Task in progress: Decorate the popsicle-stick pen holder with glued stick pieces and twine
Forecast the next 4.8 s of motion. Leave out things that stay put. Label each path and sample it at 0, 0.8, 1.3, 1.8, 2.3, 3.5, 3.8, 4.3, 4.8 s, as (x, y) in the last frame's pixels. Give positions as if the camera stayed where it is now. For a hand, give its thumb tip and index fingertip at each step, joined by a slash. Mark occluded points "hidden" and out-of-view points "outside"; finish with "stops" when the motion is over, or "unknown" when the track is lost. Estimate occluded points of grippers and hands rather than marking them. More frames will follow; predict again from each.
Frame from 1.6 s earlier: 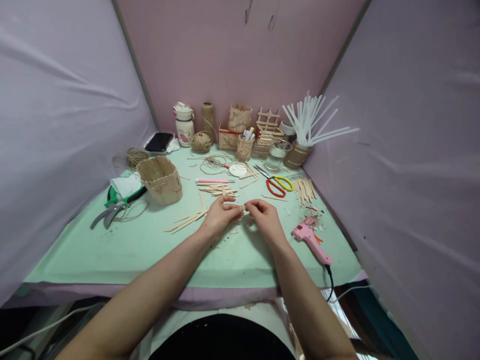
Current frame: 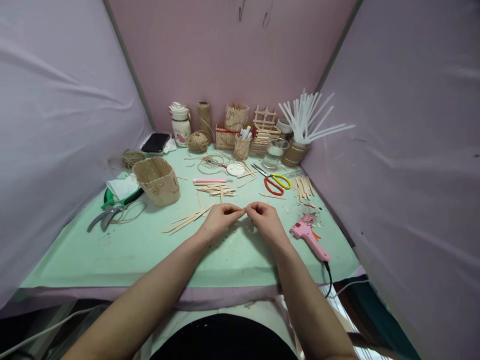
pink hot glue gun: (307, 236) (307, 236) (307, 231) (307, 224) (279, 226) (279, 226) (278, 227) (305, 231) (304, 239)
tiny cut stick piece: (246, 210) (254, 233) (253, 238) stops
left hand: (246, 211)/(244, 214) (248, 215)/(246, 214) (248, 213)/(243, 212) (246, 209)/(240, 205) (244, 209)/(240, 202) (245, 210)/(240, 204) (243, 208)/(238, 202) (241, 205)/(237, 202) (243, 208)/(240, 207)
right hand: (246, 208)/(246, 212) (260, 231)/(253, 233) (304, 233)/(316, 227) (299, 229)/(293, 227) (284, 234)/(270, 241) (283, 234)/(275, 247) (282, 235)/(275, 248) (305, 236)/(312, 235) (258, 235)/(256, 238)

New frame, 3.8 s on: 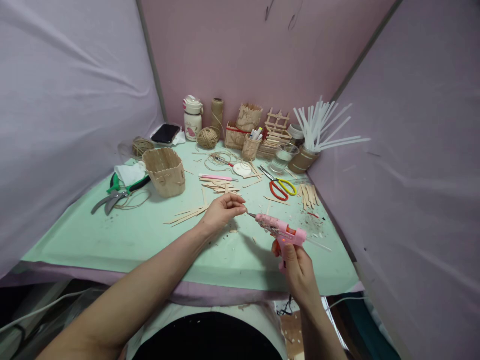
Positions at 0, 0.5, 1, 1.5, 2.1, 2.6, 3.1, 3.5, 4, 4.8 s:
pink hot glue gun: (283, 232) (308, 239) (308, 247) stops
tiny cut stick piece: (254, 241) (254, 241) (254, 242) (254, 219) (249, 214) stops
left hand: (249, 209)/(244, 202) (247, 205)/(243, 203) (248, 209)/(245, 208) (247, 213)/(245, 212) (246, 213)/(244, 211) (246, 212)/(245, 212) (247, 212)/(245, 212) (247, 213)/(245, 212) (248, 212)/(241, 208) (248, 212)/(241, 207)
right hand: (286, 241)/(276, 253) (307, 245)/(313, 244) (259, 238)/(258, 240) (256, 221)/(256, 223) (250, 212)/(249, 213) (249, 212)/(249, 213) (249, 212)/(249, 213) (249, 212)/(249, 213) (251, 212)/(250, 215) (250, 212)/(250, 218)

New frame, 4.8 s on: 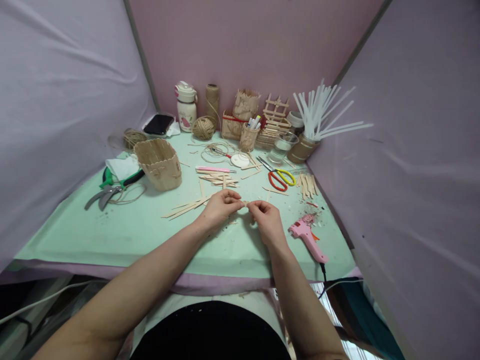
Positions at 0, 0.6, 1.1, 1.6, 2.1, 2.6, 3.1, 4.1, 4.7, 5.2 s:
pink hot glue gun: (307, 236) (307, 236) (307, 236) (307, 236) (307, 236) (303, 235) (312, 227) (253, 231) stops
small wooden stick decoration: (245, 204) (245, 203) (245, 203) (246, 202) (244, 202) (230, 186) (212, 186) (200, 202) stops
left hand: (246, 203)/(239, 198) (247, 202)/(239, 199) (247, 202)/(239, 199) (246, 201)/(242, 201) (244, 201)/(241, 203) (231, 188)/(227, 193) (211, 185)/(211, 189) (203, 201)/(203, 204) (209, 204)/(205, 205) (209, 201)/(207, 204)
right hand: (248, 204)/(248, 209) (248, 202)/(248, 208) (248, 201)/(248, 208) (249, 201)/(249, 208) (253, 204)/(250, 207) (296, 241)/(311, 235) (305, 235)/(294, 226) (259, 244)/(239, 236) stops

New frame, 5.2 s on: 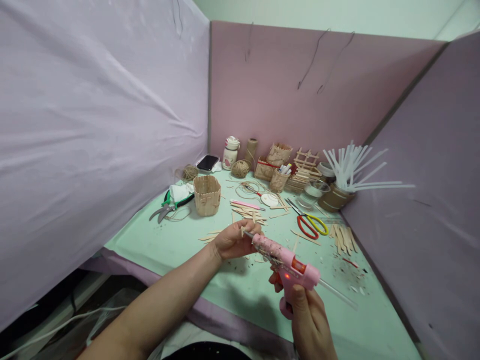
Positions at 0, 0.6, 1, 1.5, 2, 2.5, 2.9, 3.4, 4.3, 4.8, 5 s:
pink hot glue gun: (288, 266) (292, 268) (341, 285) (340, 299) (338, 310) stops
popsicle-stick pen holder: (207, 195) (207, 195) (207, 195) (207, 195) (207, 195) (208, 196) (207, 194) (208, 204) stops
small wooden stick decoration: (242, 231) (247, 230) (256, 221) (252, 233) (239, 230) (238, 220) (224, 207) (214, 206) (210, 213) stops
left hand: (250, 231)/(244, 233) (253, 230)/(246, 233) (258, 222)/(253, 227) (250, 229)/(250, 235) (239, 229)/(240, 234) (200, 199)/(208, 190) (199, 200)/(199, 200) (207, 217)/(206, 213) (206, 219)/(206, 215) (205, 214)/(204, 217) (205, 214)/(204, 217)
right hand: (292, 280)/(270, 276) (300, 283)/(274, 283) (336, 299)/(338, 291) (292, 257)/(290, 253) (243, 229)/(242, 233) (241, 219)/(240, 224) (226, 205)/(225, 210) (217, 206)/(216, 208) (215, 210)/(214, 212) stops

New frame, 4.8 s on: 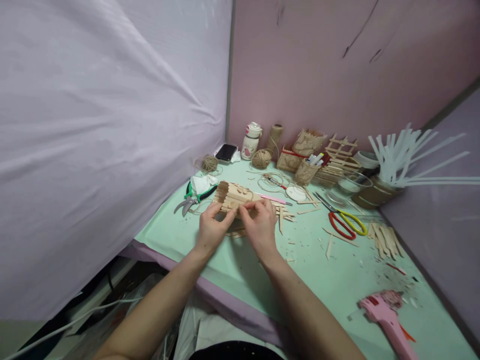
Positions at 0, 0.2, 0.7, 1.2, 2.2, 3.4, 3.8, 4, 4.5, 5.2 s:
popsicle-stick pen holder: (235, 198) (235, 198) (237, 198) (238, 197) (239, 197) (233, 187) (235, 185) (241, 177) (238, 183) (237, 185)
left hand: (234, 209)/(232, 212) (234, 209)/(232, 212) (234, 209)/(232, 212) (236, 210)/(235, 210) (236, 211)/(235, 211) (238, 210)/(217, 174) (241, 202)/(224, 172) (246, 195)/(237, 168) (242, 202)/(231, 171) (213, 170)/(209, 167)
right hand: (244, 206)/(243, 209) (244, 206)/(245, 211) (246, 205)/(253, 208) (243, 207)/(254, 208) (244, 208)/(256, 207) (291, 206)/(295, 207) (346, 223)/(351, 224) (394, 244)/(401, 245) (461, 248)/(464, 253) (299, 189)/(299, 190)

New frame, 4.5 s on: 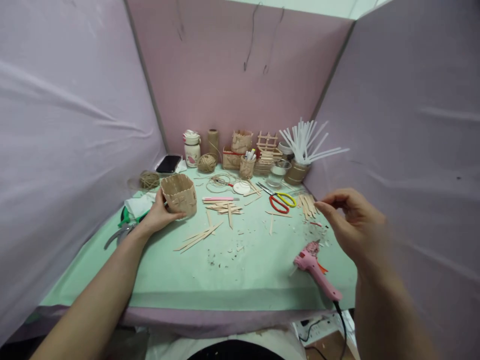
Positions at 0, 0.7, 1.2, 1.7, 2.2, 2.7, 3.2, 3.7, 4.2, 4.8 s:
loose coil of twine: (221, 183) (221, 183) (221, 183) (221, 183) (217, 173) (218, 167) (224, 176) (224, 176) hidden hidden
small dark twine ball with loose strand: (149, 180) (149, 180) (149, 180) (149, 180) (149, 180) (149, 180) (149, 180) (149, 180) (145, 182) (126, 179)
left hand: (186, 213)/(170, 185) (144, 190)/(141, 187) (134, 191)/(133, 192) (135, 192)/(136, 193) (136, 193)/(136, 194) (138, 193)/(138, 195) (134, 193)/(135, 195) (131, 194)/(133, 195) (121, 195)/(123, 198) (127, 196)/(130, 199)
right hand: (317, 202)/(321, 205) (239, 186)/(239, 187) (218, 177)/(220, 172) (214, 172)/(215, 169) (213, 164)/(214, 165) (226, 141)/(223, 142) (205, 160)/(201, 154) (197, 166)/(195, 168) (150, 179)/(153, 181) (111, 152)/(108, 154)

